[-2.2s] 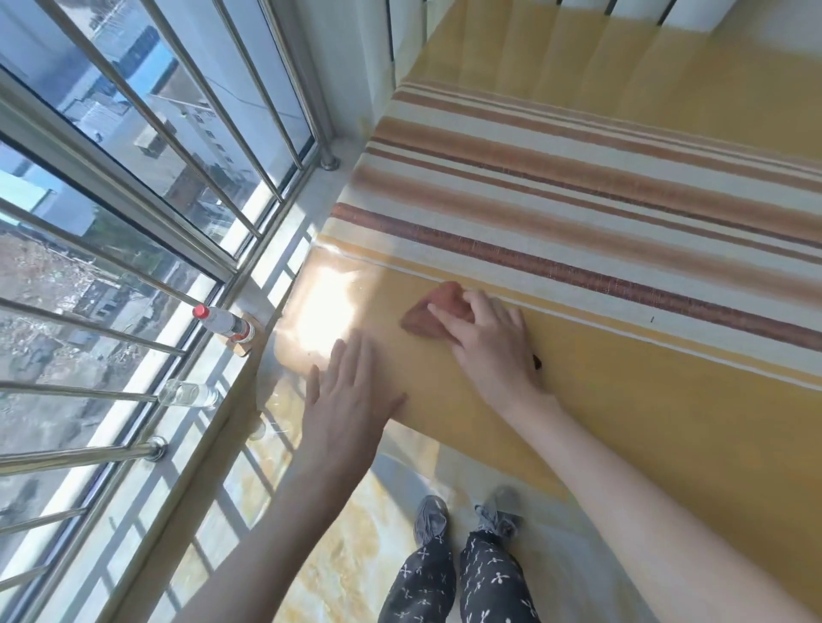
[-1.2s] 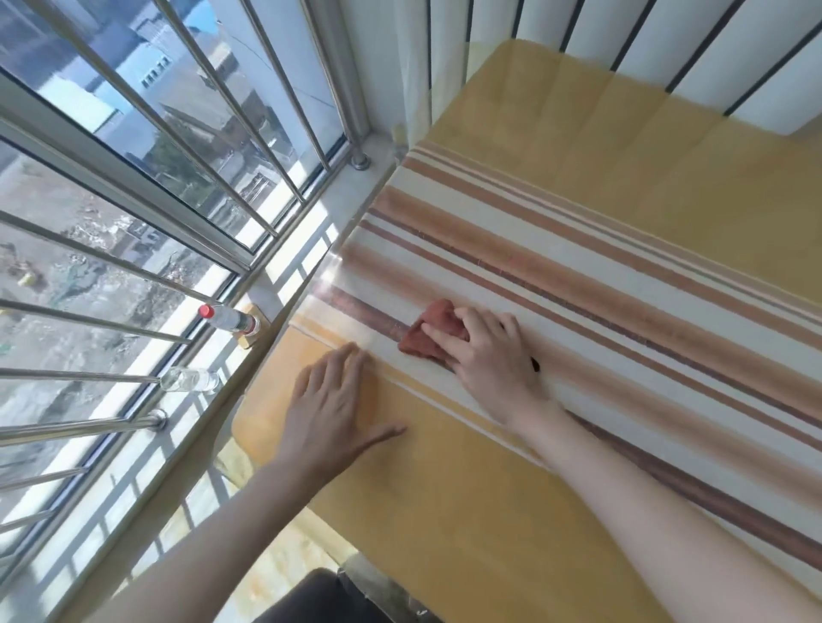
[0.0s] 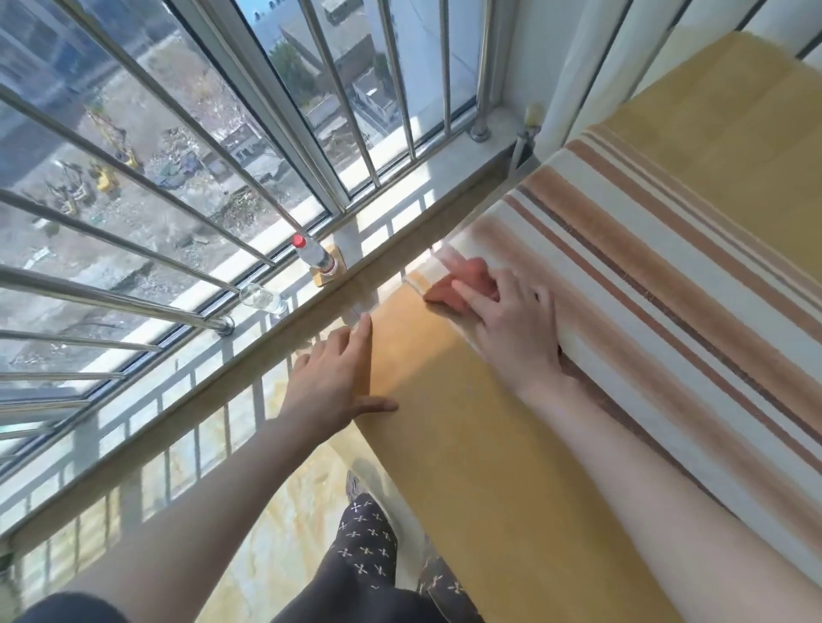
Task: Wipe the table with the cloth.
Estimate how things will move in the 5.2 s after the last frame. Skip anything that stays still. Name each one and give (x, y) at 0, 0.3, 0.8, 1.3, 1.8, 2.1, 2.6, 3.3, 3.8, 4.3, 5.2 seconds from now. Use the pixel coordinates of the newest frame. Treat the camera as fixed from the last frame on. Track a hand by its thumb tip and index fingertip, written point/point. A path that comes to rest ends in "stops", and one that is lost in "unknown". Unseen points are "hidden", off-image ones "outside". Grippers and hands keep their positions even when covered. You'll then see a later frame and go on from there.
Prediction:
reddish-brown cloth with black trim: (462, 286) (437, 327) (616, 239) (705, 185) (779, 114) (705, 114) (788, 118) outside (802, 293) outside outside
left hand: (401, 400)/(365, 305) (408, 399)/(366, 302) (591, 306)/(571, 215) (688, 222)/(677, 143) (681, 212)/(676, 145) (681, 213)/(679, 142) (678, 216)/(672, 148) (698, 249)/(708, 198) (710, 322)/(719, 261) outside (782, 356)/(783, 284)
right hand: (479, 313)/(463, 283) (461, 353)/(440, 319) (616, 270)/(616, 233) (702, 212)/(706, 178) (771, 127)/(778, 105) (703, 130)/(700, 105) (785, 127)/(785, 104) outside (796, 309)/(809, 273) outside outside

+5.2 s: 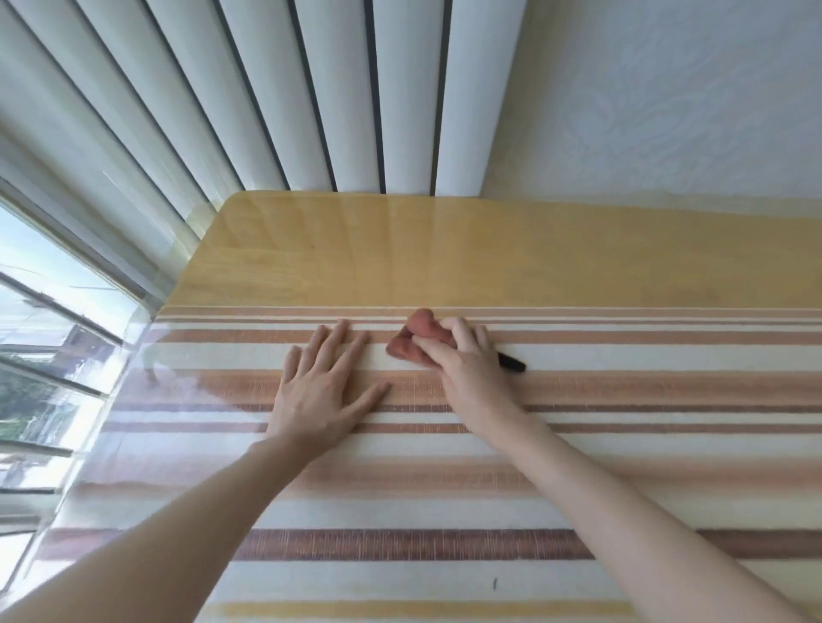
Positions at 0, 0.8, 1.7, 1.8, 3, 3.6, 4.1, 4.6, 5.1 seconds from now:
reddish-brown cloth with black trim: (423, 339) (358, 382) (411, 381) (446, 349) (545, 203) (431, 325) (344, 439) outside (349, 609)
left hand: (387, 383)/(365, 325) (318, 487)/(270, 388) (328, 525)/(299, 408) (366, 483)/(332, 388) (434, 366)/(403, 299) (353, 460)/(308, 374) (213, 600)/(180, 520) outside outside
right hand: (445, 359)/(416, 333) (387, 390)/(344, 363) (453, 398)/(397, 360) (482, 370)/(435, 329) (555, 226)/(540, 206) (447, 345)/(425, 315) (363, 460)/(337, 423) outside outside/(349, 585)

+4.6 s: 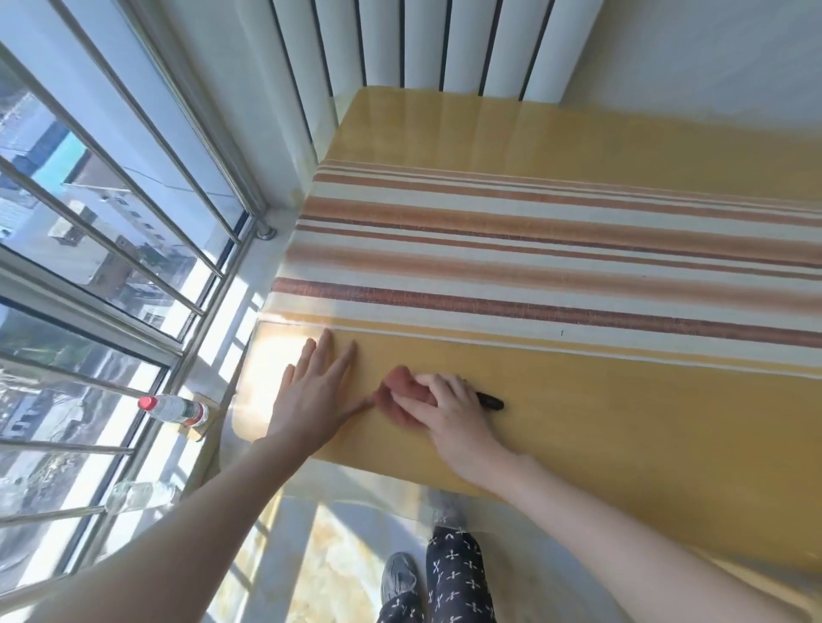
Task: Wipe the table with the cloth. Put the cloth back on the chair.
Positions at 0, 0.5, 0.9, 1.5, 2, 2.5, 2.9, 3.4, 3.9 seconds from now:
reddish-brown cloth with black trim: (405, 397) (472, 328) (419, 434) (597, 469) outside outside outside hidden hidden
left hand: (378, 391)/(350, 333) (373, 390)/(357, 344) (370, 426)/(367, 390) (490, 438)/(469, 396) outside outside unknown
right hand: (428, 408)/(396, 394) (496, 360)/(473, 315) (446, 467)/(419, 409) (612, 503)/(601, 446) outside outside unknown

